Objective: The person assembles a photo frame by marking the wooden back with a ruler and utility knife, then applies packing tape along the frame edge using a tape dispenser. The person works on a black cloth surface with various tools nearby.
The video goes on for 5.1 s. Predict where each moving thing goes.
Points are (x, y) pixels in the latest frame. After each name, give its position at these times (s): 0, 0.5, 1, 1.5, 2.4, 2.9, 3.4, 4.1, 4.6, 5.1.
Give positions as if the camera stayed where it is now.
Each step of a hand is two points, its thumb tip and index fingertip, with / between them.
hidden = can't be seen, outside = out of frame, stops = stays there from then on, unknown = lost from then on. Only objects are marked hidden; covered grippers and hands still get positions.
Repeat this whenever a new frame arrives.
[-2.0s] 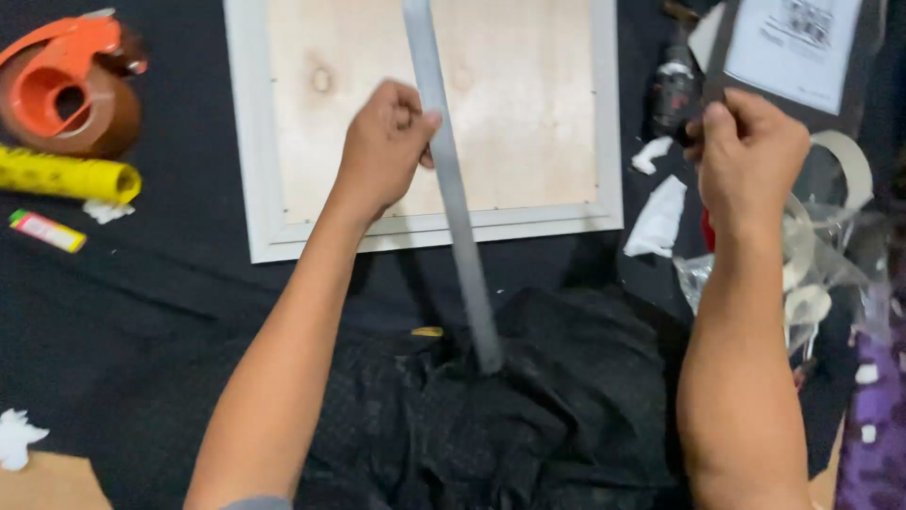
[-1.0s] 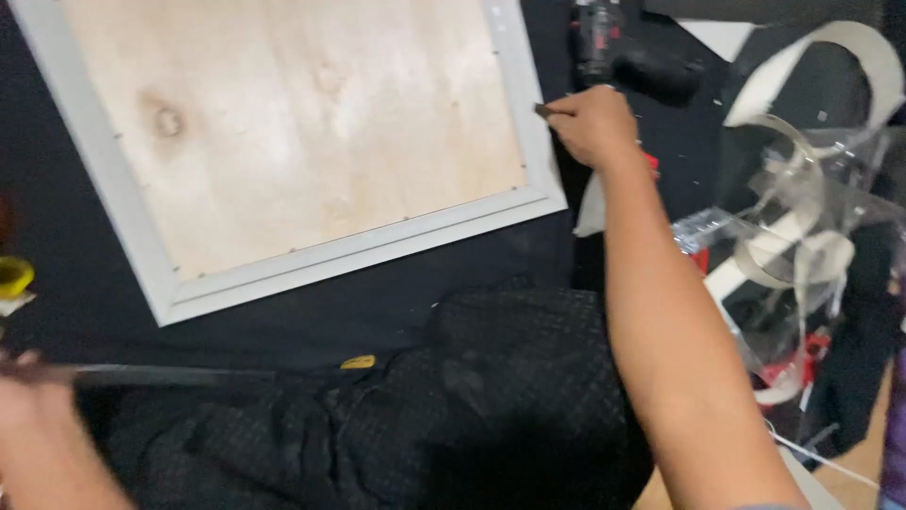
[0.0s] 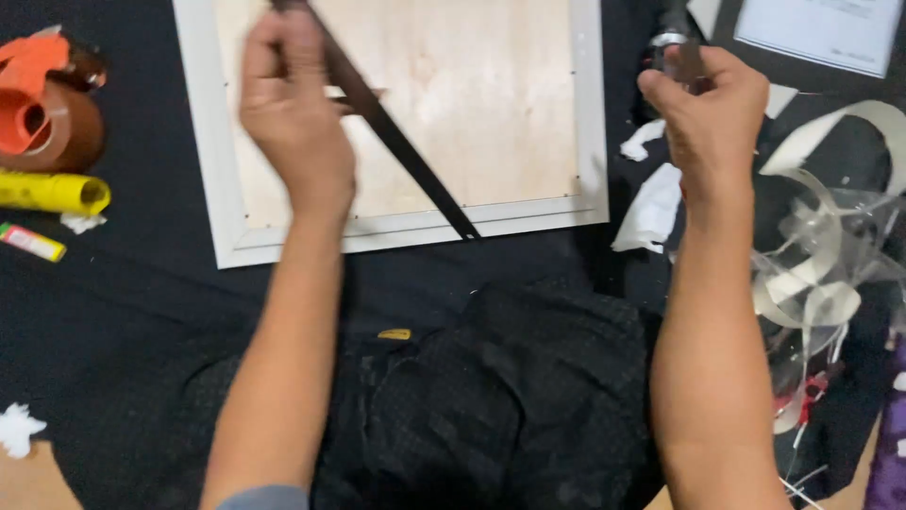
steel ruler: (379, 120) (603, 193) (583, 199) (585, 200) (590, 199) (590, 196) (587, 197) (585, 201) (585, 199) (574, 210)
red utility knife: (689, 92) (684, 148) (640, 164) (645, 170) (672, 143) (664, 137) (665, 127) (660, 127) (667, 141) (660, 143)
left hand: (301, 25)/(311, 32) (609, 176)/(595, 184) (589, 192)/(550, 194) (590, 192)/(548, 192) (595, 193)/(557, 182) (595, 192)/(559, 193) (591, 192)/(558, 185) (586, 191)/(562, 180) (589, 196)/(556, 189) (576, 212)/(552, 201)
right hand: (647, 71)/(661, 59) (647, 140)/(643, 139) (602, 169)/(620, 168) (617, 145)/(625, 159) (626, 117)/(619, 110) (620, 113)/(613, 105) (612, 116)/(593, 119) (612, 122)/(600, 134) (617, 110)/(616, 104) (613, 118)/(604, 116)

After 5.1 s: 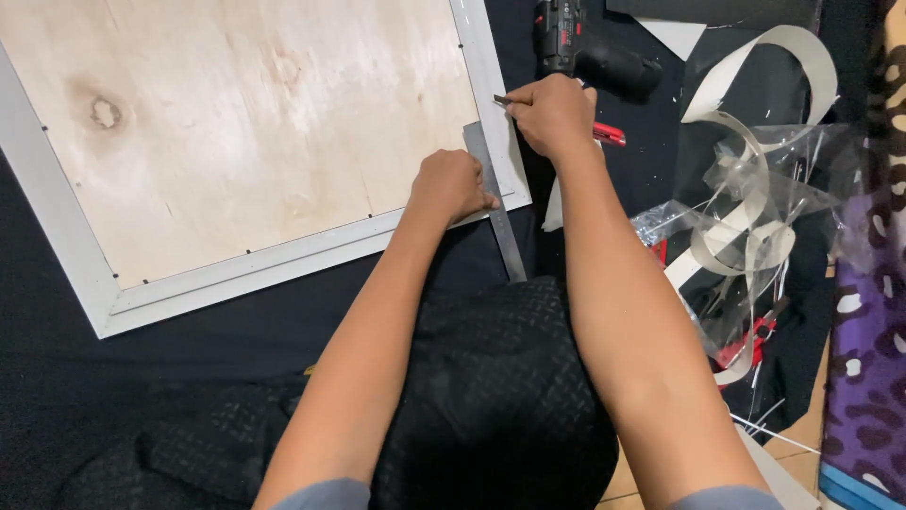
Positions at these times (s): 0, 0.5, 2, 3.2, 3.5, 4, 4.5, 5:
steel ruler: (495, 205) (496, 205) (496, 196) (496, 196) (498, 201) (557, 200) stops
red utility knife: (569, 120) (576, 118) (553, 123) (572, 219) (573, 231) stops
left hand: (498, 207)/(471, 200) (501, 209)/(473, 201) (395, 322)/(373, 327) (385, 320)/(374, 319) (334, 295)/(333, 282) (263, 298)/(278, 282) (17, 243)/(13, 246) (46, 232)/(56, 240)
right hand: (515, 101)/(508, 99) (523, 104)/(512, 110) (519, 113)/(520, 100) (539, 184)/(575, 193) (475, 231)/(518, 230) (548, 190)/(559, 195) (491, 133)/(518, 111) (468, 110)/(504, 124)

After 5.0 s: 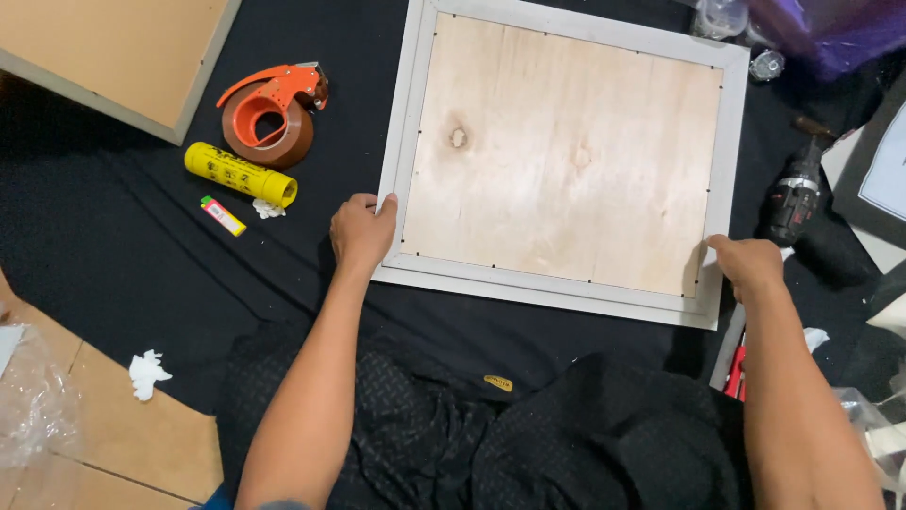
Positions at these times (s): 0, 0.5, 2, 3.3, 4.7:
orange tape dispenser with brown tape: (272, 116) (272, 116) (272, 116) (272, 116) (387, 105)
white photo frame with plywood back: (563, 156) (560, 153) (543, 151) stops
left hand: (391, 194)/(374, 200) (371, 184)/(372, 190) (494, 421)/(486, 411) (526, 401)/(507, 404) (376, 130)/(384, 119)
right hand: (712, 236)/(731, 257) (719, 236)/(737, 267) (542, 396)/(549, 380) (547, 291)/(541, 269) (575, 260)/(569, 237)

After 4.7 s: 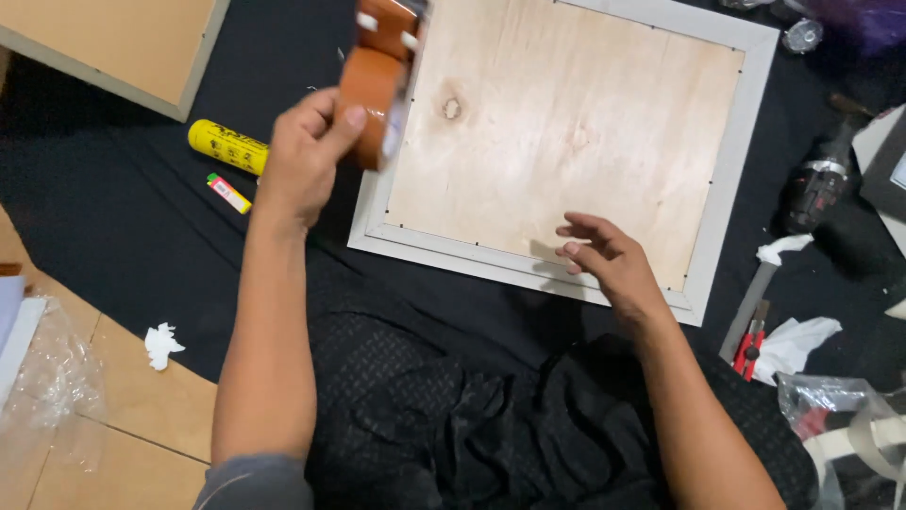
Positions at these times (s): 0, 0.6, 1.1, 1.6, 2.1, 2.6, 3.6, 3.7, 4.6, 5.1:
orange tape dispenser with brown tape: (377, 82) (754, 223) (736, 253) (736, 247) (672, 245) (597, 237) (587, 239) stops
left hand: (363, 111)/(373, 98) (470, 236)/(437, 192) (388, 165)/(351, 166) (387, 153)/(351, 164) (515, 202)/(516, 193) (528, 215)/(537, 218) (530, 218)/(536, 223) (527, 221)/(535, 219) (530, 230)/(537, 195) (527, 229)/(539, 210)
right hand: (569, 244)/(565, 220) (726, 256)/(743, 243) (735, 273)/(746, 275) (730, 269)/(743, 258) (680, 264)/(682, 237) (610, 250)/(621, 227) (606, 246)/(612, 224) stops

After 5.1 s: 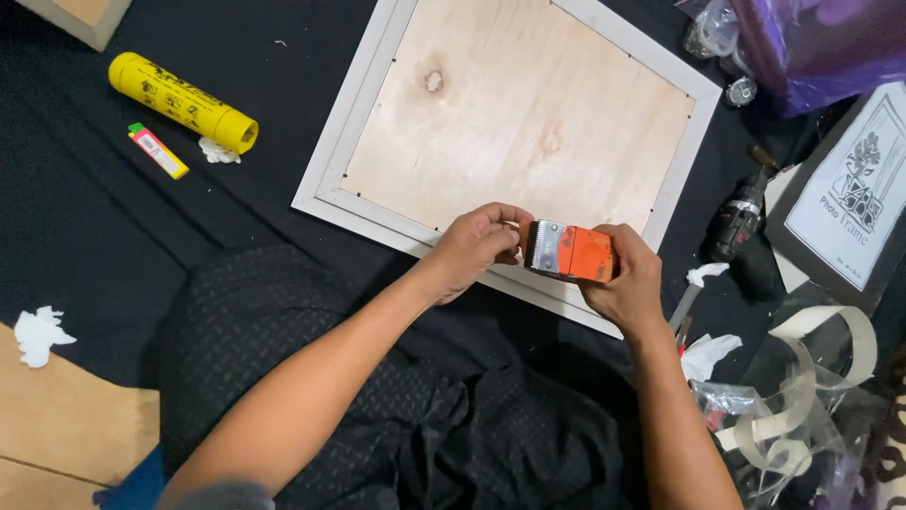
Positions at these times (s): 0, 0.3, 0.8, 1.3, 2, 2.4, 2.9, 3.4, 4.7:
orange tape dispenser with brown tape: (569, 252) (575, 255) (574, 259) (569, 270) (570, 267) (569, 270) (570, 280) (570, 273) (567, 307)
left hand: (521, 236)/(532, 218) (532, 236)/(530, 225) (534, 239)/(531, 231) (536, 247)/(539, 246) (533, 239)/(526, 232) (539, 250)/(533, 244) (543, 255)/(543, 248) (535, 248)/(525, 239) (531, 268)/(528, 261)
right hand: (580, 259)/(592, 239) (580, 264)/(591, 241) (579, 274)/(588, 246) (581, 285)/(579, 253) (577, 288)/(578, 252) (575, 289)/(578, 255) (582, 295)/(580, 262) (581, 293)/(575, 258) (591, 311)/(568, 286)

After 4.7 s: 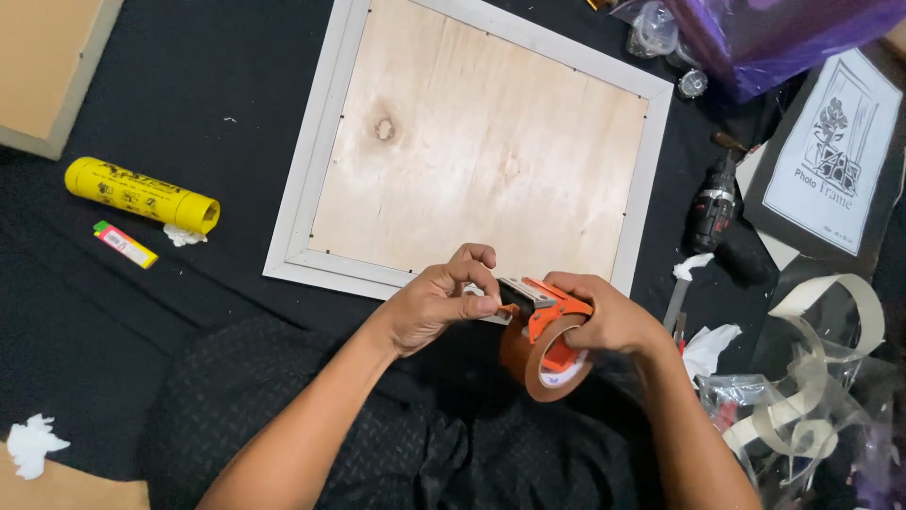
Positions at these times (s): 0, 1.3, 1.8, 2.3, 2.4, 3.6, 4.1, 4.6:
orange tape dispenser with brown tape: (546, 334) (535, 275) (531, 275) stops
left hand: (498, 307)/(494, 300) (473, 263)/(474, 262) (464, 251)/(464, 258) (466, 256)/(462, 255) (463, 252)/(463, 256) (480, 258)/(466, 259) (469, 257)/(463, 259) (458, 243)/(459, 257)
right hand: (571, 335)/(545, 312) (543, 302)/(559, 264) (541, 304)/(554, 262) stops

